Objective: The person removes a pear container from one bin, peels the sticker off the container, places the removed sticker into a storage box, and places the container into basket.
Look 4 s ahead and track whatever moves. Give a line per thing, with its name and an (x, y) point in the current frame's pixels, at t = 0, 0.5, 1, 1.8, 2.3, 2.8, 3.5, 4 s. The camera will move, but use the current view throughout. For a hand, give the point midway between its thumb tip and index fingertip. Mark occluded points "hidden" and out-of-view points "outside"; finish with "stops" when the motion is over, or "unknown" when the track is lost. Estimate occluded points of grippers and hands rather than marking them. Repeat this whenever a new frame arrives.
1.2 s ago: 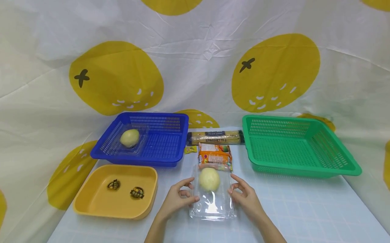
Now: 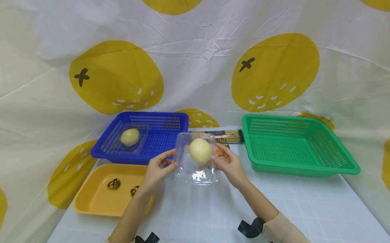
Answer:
clear plastic container with pear: (196, 158) (184, 143) (172, 132) (163, 131) (162, 133) (160, 132) (162, 136) (162, 140)
left hand: (175, 159) (163, 142) (154, 130) (143, 130) (143, 132) stops
right hand: (213, 151) (200, 136) (188, 125) (176, 126) (172, 132) (170, 132) (169, 136) (169, 139)

